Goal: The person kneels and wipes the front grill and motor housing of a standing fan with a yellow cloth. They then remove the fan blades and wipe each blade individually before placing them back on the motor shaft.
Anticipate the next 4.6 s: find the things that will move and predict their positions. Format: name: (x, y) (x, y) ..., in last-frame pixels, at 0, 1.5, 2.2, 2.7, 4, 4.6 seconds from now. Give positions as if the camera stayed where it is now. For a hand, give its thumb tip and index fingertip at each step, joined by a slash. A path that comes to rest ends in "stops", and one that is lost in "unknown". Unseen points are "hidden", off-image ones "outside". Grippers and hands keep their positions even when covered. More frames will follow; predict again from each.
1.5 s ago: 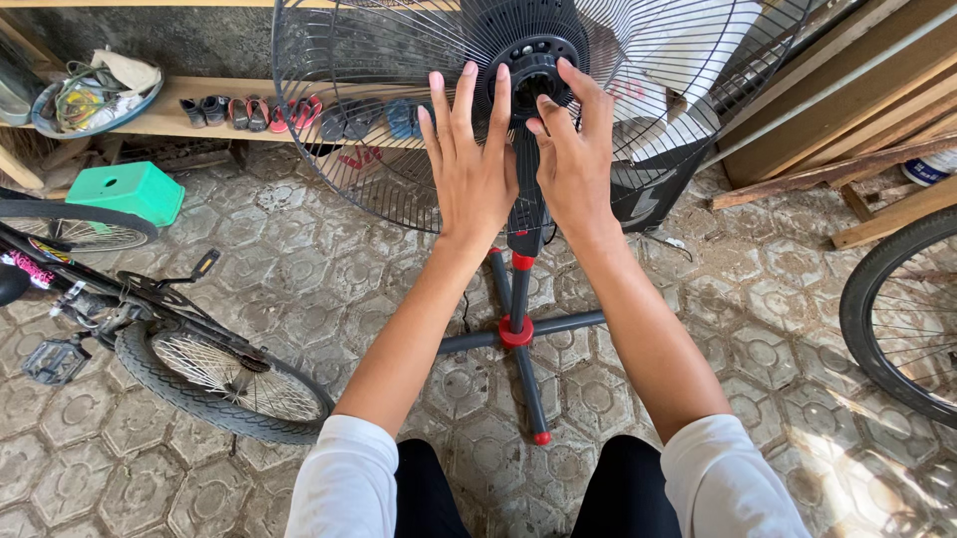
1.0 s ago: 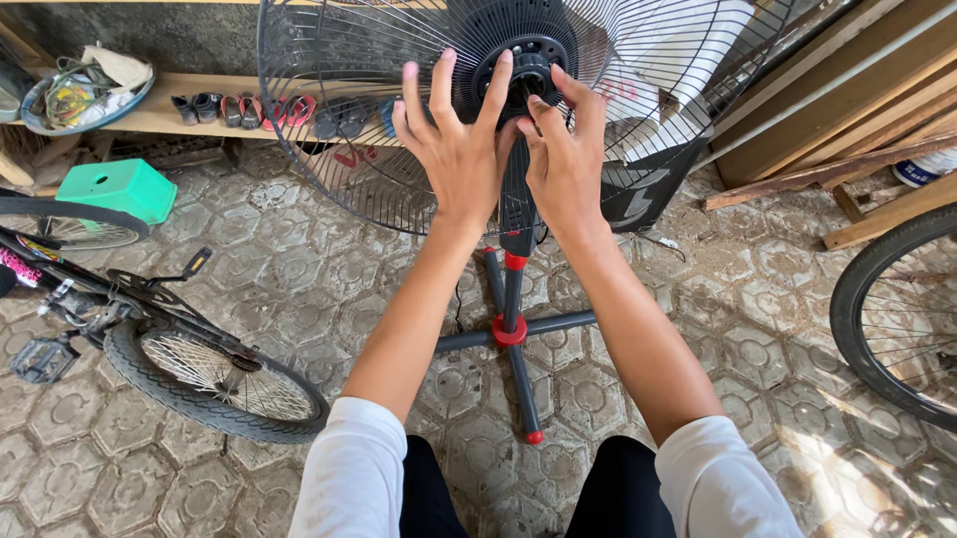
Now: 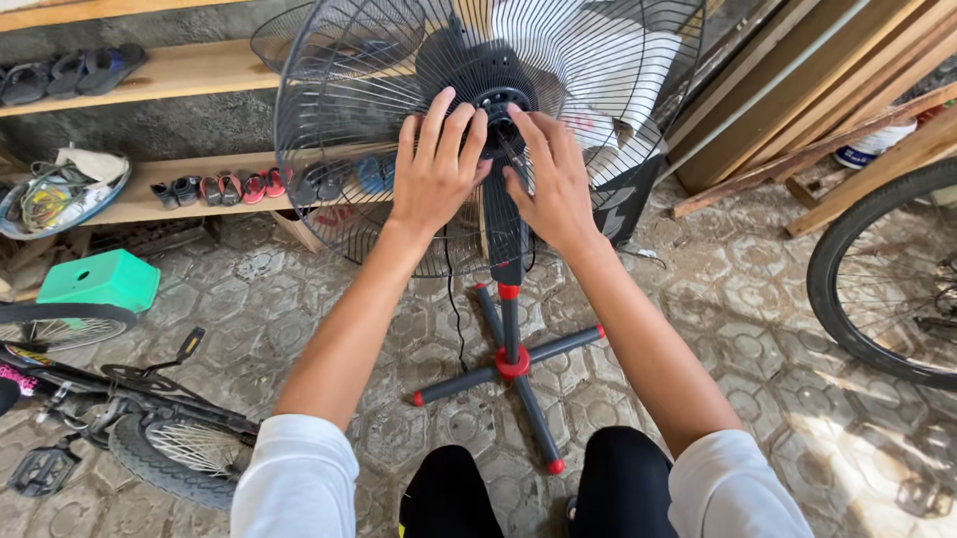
black wire rear fan grille: (490, 105) (501, 97) (499, 110) (504, 96) (506, 115) (496, 124)
left hand: (480, 157)/(479, 112) (476, 181)/(472, 131) (458, 155)/(490, 94) (459, 153)/(491, 86) (472, 174)/(460, 141) (473, 184)/(461, 131)
right hand: (512, 175)/(518, 113) (475, 153)/(521, 115) (492, 165)/(527, 136) (487, 150)/(525, 114) (491, 170)/(513, 123) (467, 157)/(515, 124)

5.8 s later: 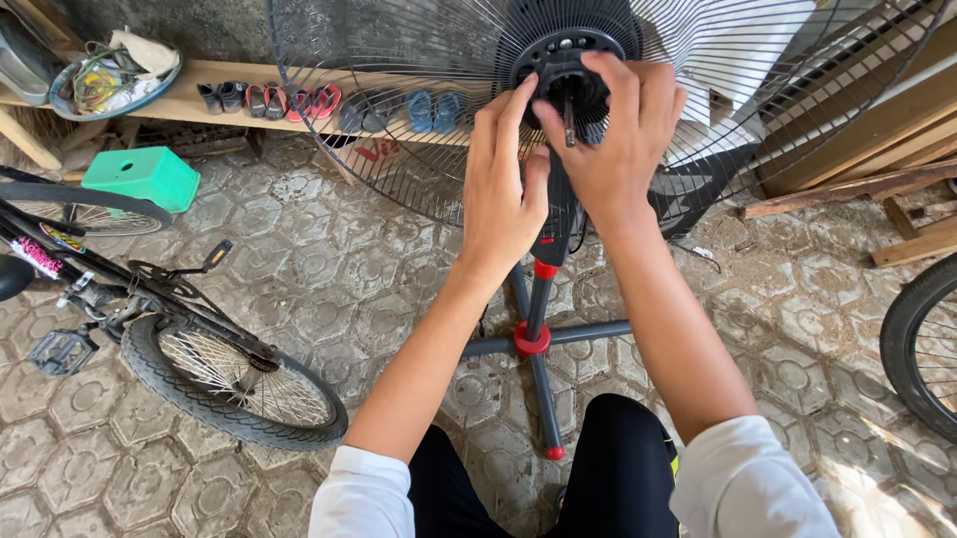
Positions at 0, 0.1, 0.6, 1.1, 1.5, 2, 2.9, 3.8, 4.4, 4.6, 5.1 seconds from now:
black wire rear fan grille: (583, 67) (588, 68) (590, 69) (586, 66) (596, 62) (593, 53) (587, 54) (593, 52) (590, 49) (606, 44) (604, 48)
left hand: (535, 152)/(530, 77) (536, 149)/(529, 78) (560, 139)/(531, 72) (549, 116)/(554, 52) (549, 110)/(555, 54) (542, 98)/(563, 47) (514, 120)/(513, 46) (520, 105)/(485, 16) (521, 112)/(509, 48) (533, 126)/(526, 70) (521, 126)/(534, 71)
right hand: (540, 102)/(593, 62) (556, 125)/(609, 75) (606, 126)/(639, 65) (592, 125)/(589, 61) (586, 125)/(601, 56) (561, 115)/(608, 52) (555, 109)/(559, 50) (544, 100)/(580, 46) (548, 111)/(545, 57) (551, 114)/(563, 55) (534, 82)/(591, 43)

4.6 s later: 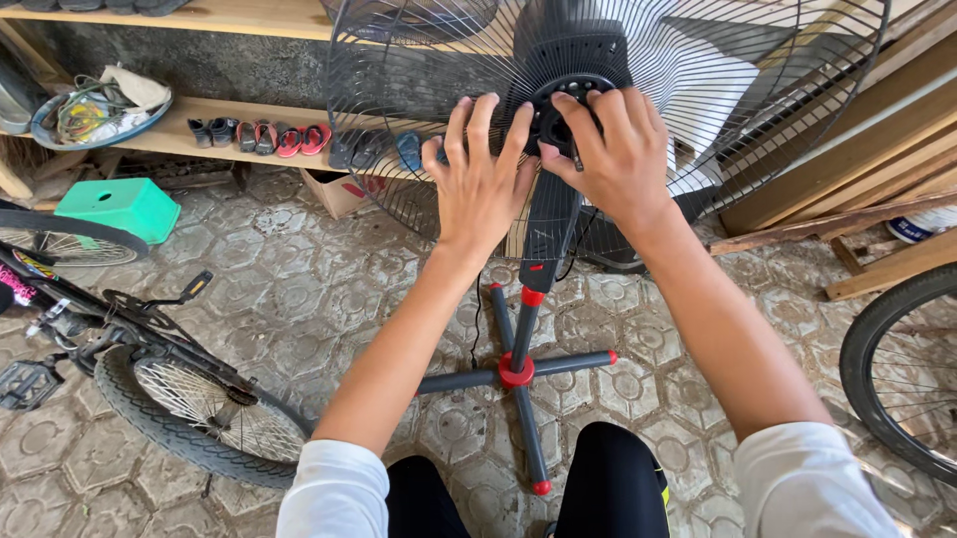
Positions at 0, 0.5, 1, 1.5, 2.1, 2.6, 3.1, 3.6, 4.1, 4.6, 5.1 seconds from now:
black wire rear fan grille: (595, 90) (594, 93) (582, 99) (590, 89) (581, 89) (589, 98) (575, 96) (584, 88) (588, 95) (587, 94) (581, 99)
left hand: (530, 158)/(527, 109) (519, 157)/(534, 110) (531, 158)/(545, 109) (534, 121)/(555, 91) (563, 120)/(562, 88) (537, 142)/(552, 106) (533, 115)/(551, 86) (512, 133)/(544, 112) (496, 161)/(518, 137) (495, 164)/(514, 132) (523, 171)/(526, 134)
right hand: (548, 147)/(561, 97) (534, 119)/(584, 88) (551, 157)/(568, 97) (565, 144)/(583, 88) (558, 121)/(583, 122) (597, 147)/(590, 102) (587, 127)/(578, 82) (541, 129)/(566, 86) (531, 110)/(570, 89) (530, 119)/(569, 93) (596, 165)/(644, 118)

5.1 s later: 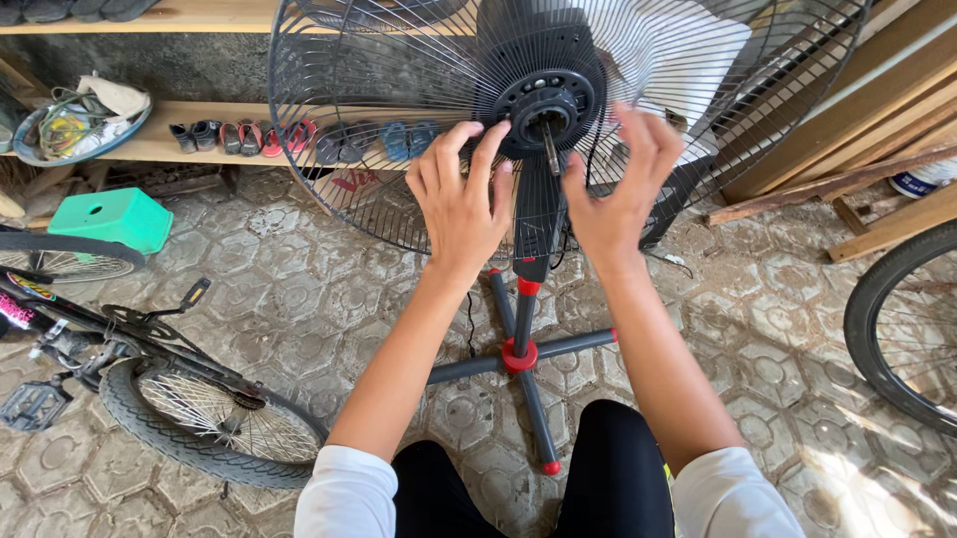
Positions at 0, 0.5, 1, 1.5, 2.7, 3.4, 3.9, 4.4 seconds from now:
black wire rear fan grille: (558, 87) (552, 89) (547, 87) (558, 89) (576, 96) (566, 55) stops
left hand: (504, 165)/(502, 128) (564, 178)/(549, 146) (561, 165)/(554, 145) (578, 170)/(529, 126) (495, 170)/(471, 137) (540, 180)/(522, 140) (622, 19)/outside unknown
right hand: (579, 153)/(624, 103) (757, 109)/(857, 56) (773, 124)/(837, 67) (544, 163)/(558, 104) (525, 131)/(560, 89) (550, 180)/(559, 108) (629, 212)/(681, 24) unknown

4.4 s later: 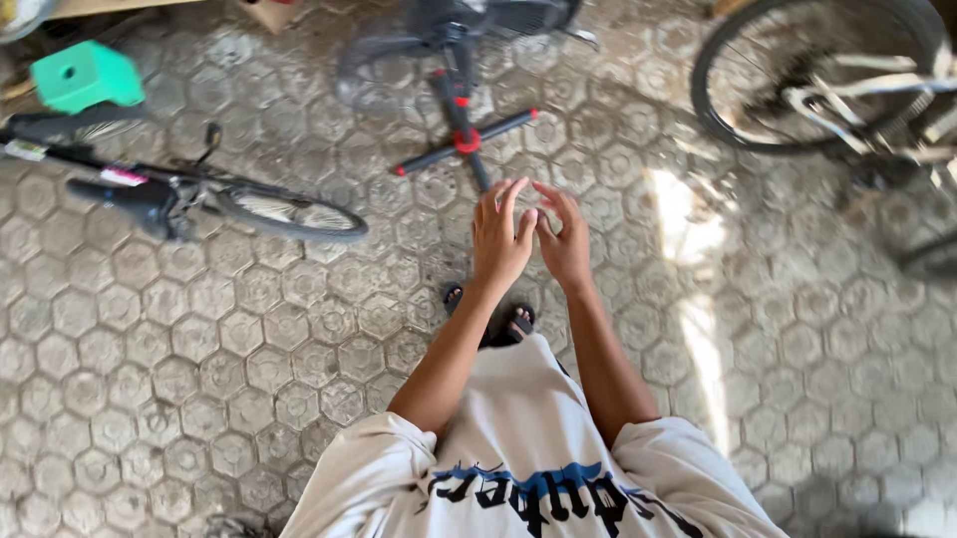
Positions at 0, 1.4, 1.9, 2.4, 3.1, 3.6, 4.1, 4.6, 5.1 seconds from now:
yellow cloth with black trim: hidden outside outside outside outside outside outside (544, 494) (461, 263)
left hand: (533, 213)/(521, 180) outside outside outside outside outside outside (491, 416)/(505, 409) (404, 233)/(412, 225)
right hand: (536, 216)/(536, 187) outside outside outside outside outside outside (602, 535)/outside (526, 268)/(534, 255)

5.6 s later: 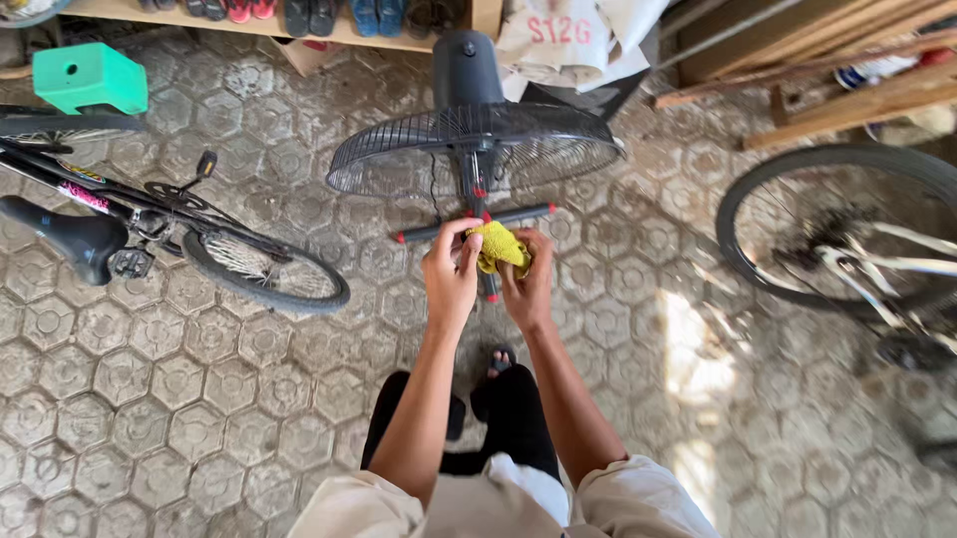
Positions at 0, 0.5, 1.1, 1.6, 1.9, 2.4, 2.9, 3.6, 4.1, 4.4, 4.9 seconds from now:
black wire rear fan grille: (474, 149) (474, 149) (473, 152) (473, 146) (469, 143) (471, 142) (476, 151) (481, 159) (478, 165) (470, 171) (475, 175)
yellow cloth with black trim: (499, 248) (498, 213) (469, 163) (488, 165) (496, 158) (486, 154) (492, 163) (468, 181) (500, 201) (465, 171) (481, 166)
left hand: (478, 232)/(474, 223) (484, 218)/(483, 206) (480, 191)/(476, 185) (479, 186)/(478, 185) (475, 186)/(475, 183) (476, 182)/(473, 176) (478, 191)/(466, 175) (437, 205)/(431, 190) (429, 214)/(425, 201) (434, 220)/(431, 206) (443, 221)/(440, 207)
right hand: (502, 255)/(518, 236) (486, 214)/(499, 204) (483, 165)/(463, 164) (503, 168)/(489, 156) (504, 163)/(498, 150) (487, 159)/(487, 149) (498, 169)/(495, 157) (455, 177)/(465, 176) (517, 198)/(514, 174) (473, 175)/(470, 167) (499, 172)/(480, 166)

